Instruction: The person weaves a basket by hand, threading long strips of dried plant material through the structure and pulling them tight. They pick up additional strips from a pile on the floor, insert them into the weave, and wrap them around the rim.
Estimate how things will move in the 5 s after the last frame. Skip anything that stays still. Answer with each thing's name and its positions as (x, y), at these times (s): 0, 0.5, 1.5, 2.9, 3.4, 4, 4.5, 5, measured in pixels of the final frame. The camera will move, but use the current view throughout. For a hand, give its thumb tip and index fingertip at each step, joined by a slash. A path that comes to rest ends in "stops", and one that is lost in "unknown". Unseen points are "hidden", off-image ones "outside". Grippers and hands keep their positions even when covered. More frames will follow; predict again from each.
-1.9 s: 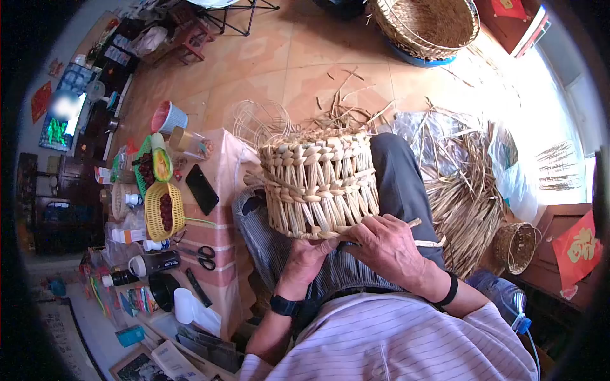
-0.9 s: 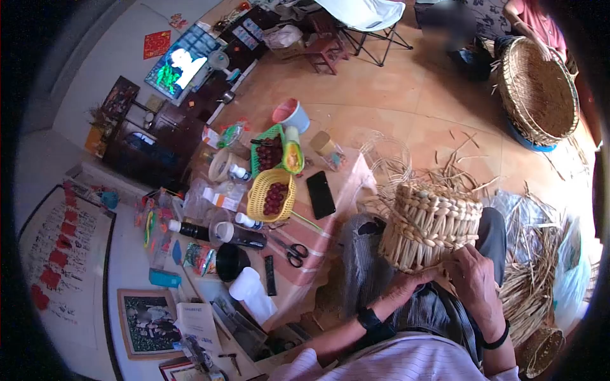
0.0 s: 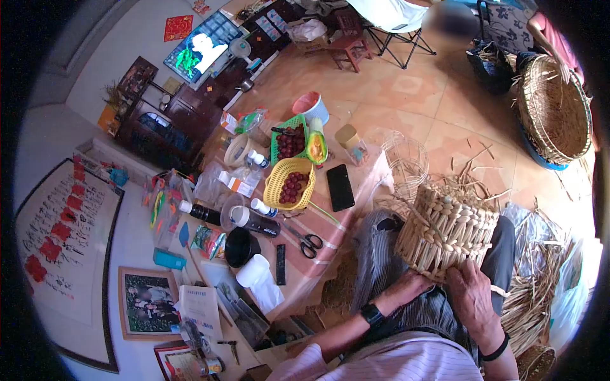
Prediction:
long dried plant strip: (469, 277) (460, 272) (460, 275) (456, 272) (476, 272) (459, 273) (463, 270) (458, 272)
left hand: (431, 283)/(438, 271) (437, 272)/(449, 267) (441, 281)/(448, 269) (439, 281)/(444, 266) (427, 269)/(428, 251) (442, 281)/(446, 266) (453, 265)/(452, 263) (442, 276)/(447, 268)
right hand: (453, 283)/(453, 276) (458, 274)/(464, 270) (461, 282)/(467, 275) (454, 274)/(459, 272) (484, 268)/(486, 267) (457, 276)/(465, 270) (457, 276)/(465, 266) (453, 283)/(459, 268)

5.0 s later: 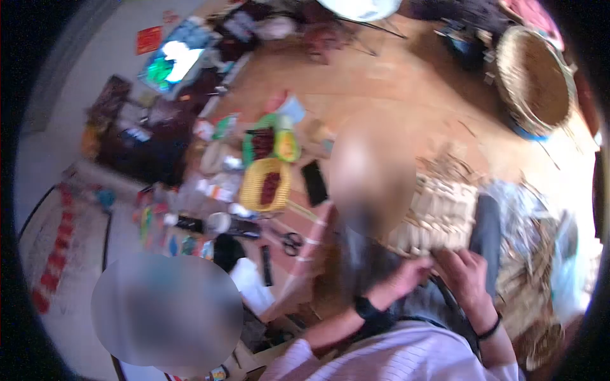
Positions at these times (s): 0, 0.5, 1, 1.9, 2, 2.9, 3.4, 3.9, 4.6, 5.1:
long dried plant strip: (440, 257) (485, 266) (471, 280) (439, 295) (433, 284) (459, 275) hidden hidden hidden hidden
short dried plant strip: hidden (452, 284) (445, 274) (446, 268) (450, 270) (455, 254) (436, 255) (440, 248) (431, 251) (434, 256)
left hand: (427, 261)/(431, 253) (428, 249)/(419, 224) (429, 255)/(424, 231) (415, 268)/(418, 241) (418, 267)/(420, 244) (419, 260)/(419, 245) (424, 261)/(428, 249) (416, 248)/(429, 245) (420, 261)/(428, 250) (416, 264)/(419, 245)
right hand: (437, 269)/(441, 253) (522, 276)/(526, 276) (446, 277)/(453, 269) (455, 285)/(454, 264) (442, 302)/(434, 285) (432, 257)/(435, 247) (432, 262)/(433, 251) (431, 254)/(433, 249) (428, 256)/(437, 250) (434, 262)/(437, 254)

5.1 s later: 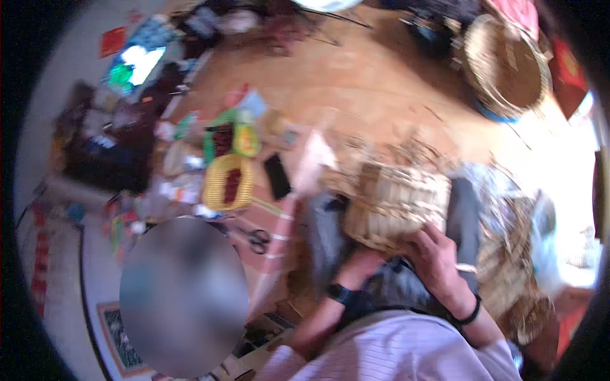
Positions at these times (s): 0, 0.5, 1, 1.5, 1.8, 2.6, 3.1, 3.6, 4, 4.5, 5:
long dried plant strip: hidden (444, 264) (445, 264) (441, 261) (439, 259) (415, 272) (422, 264) (421, 263) (445, 267) (444, 246) (434, 255)
short dried plant strip: (408, 243) (416, 243) (415, 242) (414, 246) (443, 236) (422, 259) (420, 251) (420, 250) (422, 252) hidden hidden
left hand: (390, 251)/(391, 232) (391, 251)/(388, 227) (387, 236)/(398, 228) (399, 250)/(405, 235) (389, 250)/(396, 234) (391, 243)/(393, 231) (385, 254)/(380, 221) (386, 251)/(379, 222) (400, 253)/(397, 227) (401, 246)/(403, 236) (395, 259)/(400, 243)
right hand: (409, 249)/(411, 241) (416, 246)/(422, 237) (416, 243)/(423, 235) (412, 249)/(416, 239) (469, 235)/(474, 232) (429, 274)/(437, 272) (431, 256)/(438, 257) (431, 265)/(442, 259) (422, 260)/(431, 257) (412, 243)/(420, 234) (409, 253)/(412, 245)

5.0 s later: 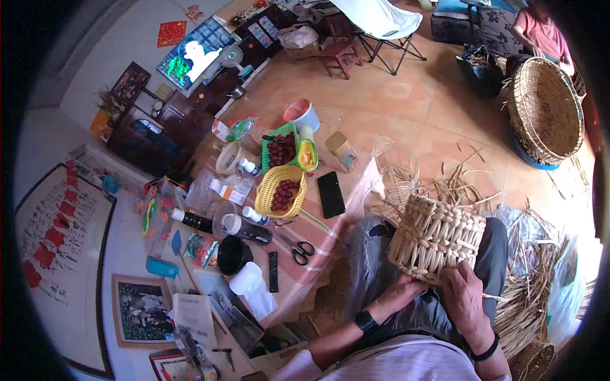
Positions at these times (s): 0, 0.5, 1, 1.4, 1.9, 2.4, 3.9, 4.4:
long dried plant strip: (464, 287) (466, 280) (455, 276) (453, 276) (456, 275) (469, 275) (477, 287) (475, 294)
short dried plant strip: hidden hidden hidden hidden (448, 284) (460, 294) (463, 295) (456, 289)
left hand: (427, 288)/(434, 274) (430, 275)/(440, 268) (430, 277)/(440, 275) (433, 280)/(436, 267) (428, 277)/(432, 261) (417, 270)/(417, 253) (438, 276)/(438, 252) (439, 276)/(433, 249)
right hand: (443, 283)/(447, 275) (447, 275)/(451, 272) (456, 275)/(458, 274) (450, 281)/(457, 273) (456, 279)/(460, 276) (471, 270)/(473, 269) (530, 297)/(531, 291) (461, 296)/(468, 292)

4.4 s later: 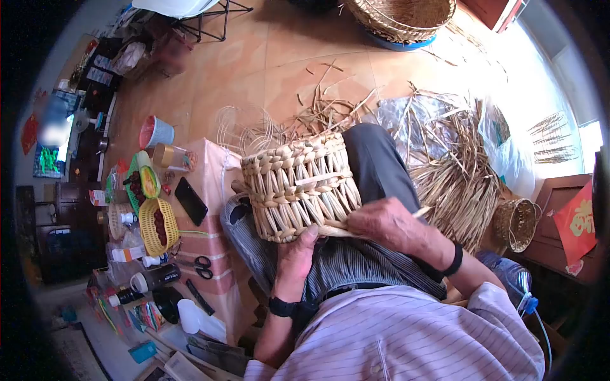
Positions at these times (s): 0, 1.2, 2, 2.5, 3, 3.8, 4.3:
small woven straw basket: (301, 188) (283, 190) (290, 195) (290, 191) (291, 191) (304, 188) (297, 188)
long dried plant strip: (372, 226) hidden hidden hidden hidden (346, 234) (379, 232)
short dried plant strip: (343, 232) (324, 218) (325, 226) (322, 224) (320, 220) (341, 221) (340, 205)
left hand: (314, 229)/(297, 200) (321, 224)/(313, 202) (328, 240)/(327, 220) (322, 221)/(332, 209) (320, 217)/(331, 209) (302, 222)/(300, 203) (319, 227)/(308, 202)
right hand: (355, 236)/(361, 228) (328, 224)/(325, 214) (329, 231)/(320, 221) (328, 221)/(329, 212) (320, 215)/(317, 211) (352, 233)/(355, 227) (338, 214)/(343, 209)

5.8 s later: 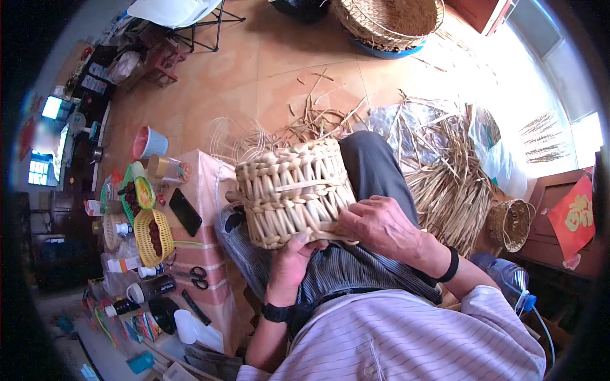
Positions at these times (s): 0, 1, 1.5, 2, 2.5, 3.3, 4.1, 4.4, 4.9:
small woven straw basket: (295, 193) (289, 198) (275, 202) (275, 201) (273, 204) (281, 201) (280, 201) (280, 201) (289, 199)
long dried plant strip: (343, 237) (361, 245) (331, 232) (332, 233) (337, 236) (330, 229) (312, 248) (309, 241) (309, 235)
left hand: (302, 232)/(304, 215) (291, 241)/(291, 216) (309, 236)/(306, 218) (306, 229)/(309, 220) (302, 239)/(305, 221) (305, 224)/(321, 211) (312, 234)/(324, 221) (319, 233)/(317, 214) (306, 233)/(299, 215)
right hand: (348, 232)/(352, 223) (325, 253)/(331, 238) (306, 237)/(311, 225) (308, 233)/(304, 224) (310, 237)/(308, 231) (307, 229)/(304, 223) (305, 239)/(308, 234) (306, 236)/(303, 230) (304, 230)/(309, 226)

